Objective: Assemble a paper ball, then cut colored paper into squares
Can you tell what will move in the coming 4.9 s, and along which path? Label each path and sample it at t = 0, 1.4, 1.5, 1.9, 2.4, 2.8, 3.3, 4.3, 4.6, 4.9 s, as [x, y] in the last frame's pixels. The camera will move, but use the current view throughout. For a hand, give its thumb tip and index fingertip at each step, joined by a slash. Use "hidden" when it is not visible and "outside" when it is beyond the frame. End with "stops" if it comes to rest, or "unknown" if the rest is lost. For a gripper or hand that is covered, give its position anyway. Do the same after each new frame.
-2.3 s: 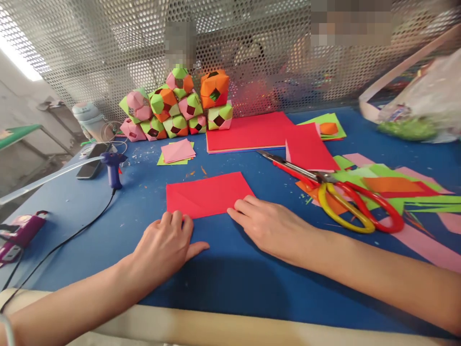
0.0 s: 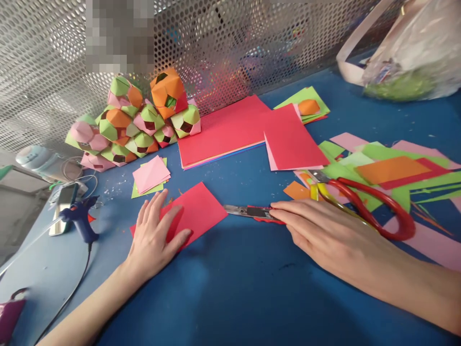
red and black utility knife: [267, 214] [262, 219] [263, 219] [263, 219] [261, 220] [260, 222] [257, 226] [248, 231] [247, 233] [246, 235]
left hand: [183, 229]/[180, 209] [195, 254]/[212, 224] [195, 254]/[212, 226] [196, 255]/[212, 228] unknown
right hand: [295, 223]/[272, 216] [305, 238]/[266, 229] [306, 238]/[264, 229] [305, 237]/[261, 228] [304, 239]/[259, 230] [296, 238]/[259, 231] [289, 242]/[258, 235] [280, 245]/[254, 241] [281, 246]/[255, 241] [278, 250]/[255, 248]

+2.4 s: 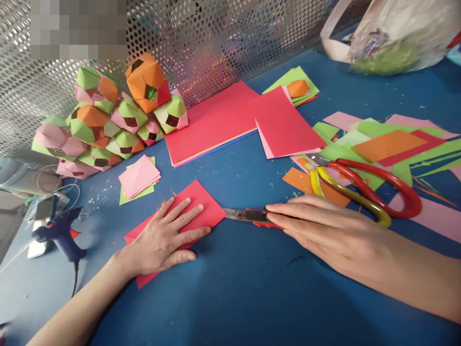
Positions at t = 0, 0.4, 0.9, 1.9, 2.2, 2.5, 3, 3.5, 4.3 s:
red and black utility knife: [264, 217] [265, 220] [262, 224] [254, 231] [253, 232] [253, 234] [251, 235] [249, 239] [246, 245]
right hand: [311, 232]/[263, 228] [304, 232]/[263, 228] [295, 237]/[262, 232] [288, 242]/[258, 240] [289, 243]/[259, 240] [285, 247]/[260, 247] [286, 251]/[261, 254] [284, 254]/[258, 256] [282, 266]/[254, 269]

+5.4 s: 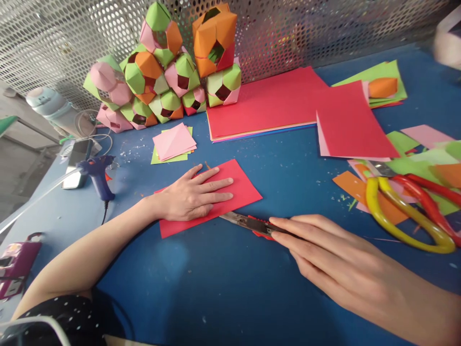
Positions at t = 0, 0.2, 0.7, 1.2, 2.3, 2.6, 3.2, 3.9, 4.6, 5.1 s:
red and black utility knife: [266, 228] [262, 229] [254, 231] [248, 234] [236, 240] [235, 242] [229, 244] [221, 246] [216, 250] [211, 252]
right hand: [303, 254]/[272, 252] [300, 254]/[270, 252] [297, 257]/[265, 251] [291, 261]/[257, 254] [272, 269]/[248, 264] [269, 272]/[246, 268] [264, 275]/[237, 270] [254, 274]/[229, 264] [246, 280]/[222, 266] [244, 277]/[211, 270]

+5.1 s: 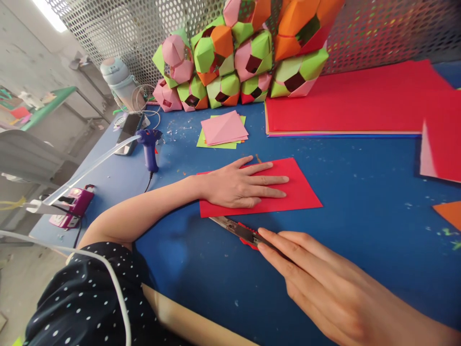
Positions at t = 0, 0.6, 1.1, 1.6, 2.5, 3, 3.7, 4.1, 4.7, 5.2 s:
folded red paper sheet: [259, 189] [259, 189] [258, 189] [253, 188] [247, 168] [227, 148] [224, 145] [230, 147] [235, 152] [281, 207]
red and black utility knife: [255, 238] [249, 239] [245, 242] [274, 265] [256, 259] [261, 260] [351, 148] [357, 154] [372, 150] [396, 160]
left hand: [258, 202]/[283, 195] [258, 204]/[284, 195] [257, 204]/[283, 197] [256, 201]/[281, 190] [247, 193]/[255, 176] [226, 160]/[226, 168] [223, 160]/[225, 163] [222, 162]/[227, 164] [219, 163]/[224, 166] [261, 231]/[260, 232]
right hand: [295, 272]/[253, 255] [289, 271]/[251, 254] [288, 275]/[247, 262] [323, 258]/[283, 245] [288, 265]/[267, 259] [291, 267]/[268, 256] [370, 161]/[369, 139] [383, 165]/[372, 150] [357, 183]/[341, 167] [328, 208]/[306, 218]

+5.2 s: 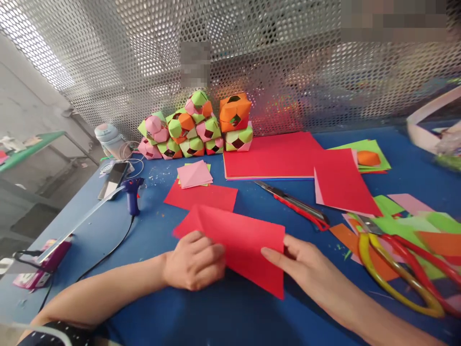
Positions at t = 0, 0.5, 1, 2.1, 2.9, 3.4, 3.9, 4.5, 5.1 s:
folded red paper sheet: [236, 244] [245, 264] [243, 257] [246, 253] stops
left hand: [224, 267]/[223, 268] [221, 240]/[226, 226] [221, 233]/[219, 222] [249, 344]/[242, 312] [247, 333]/[238, 300] [243, 315]/[239, 291] [244, 314]/[239, 292] [251, 343]/[241, 307] [255, 337]/[247, 299]
right hand: [263, 242]/[256, 252] [271, 222]/[266, 208] [277, 272]/[262, 274] [280, 276]/[268, 272] [280, 278]/[267, 273] [283, 278]/[272, 279] [286, 280]/[272, 278] [288, 283]/[271, 281] [287, 281]/[271, 282]

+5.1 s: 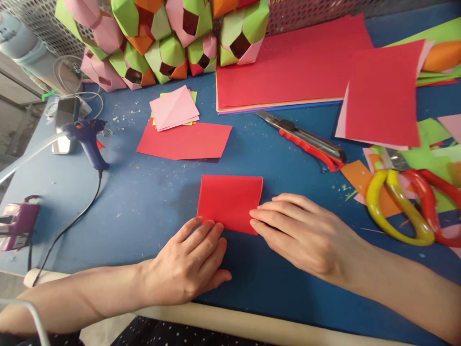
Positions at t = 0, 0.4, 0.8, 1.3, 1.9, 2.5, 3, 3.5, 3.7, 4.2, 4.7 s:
folded red paper sheet: [229, 203] [229, 202] [229, 205] [230, 204] [232, 204] [231, 203] [224, 201] [224, 202] [221, 203] [223, 203] [220, 206]
left hand: [229, 274]/[225, 245] [233, 275]/[226, 244] [251, 310]/[243, 250] [276, 324]/[261, 246] [277, 321]/[262, 248] [278, 321]/[264, 247] [276, 322]/[262, 250] [275, 320]/[263, 246] stops
right hand: [268, 227]/[252, 228] [269, 227]/[253, 227] [267, 228]/[250, 227] [268, 233]/[249, 230] [270, 235]/[251, 233] [271, 236]/[251, 234] [243, 273]/[208, 217] [234, 258]/[205, 205] [237, 227]/[212, 206] [226, 225]/[203, 211] [214, 223]/[201, 185]

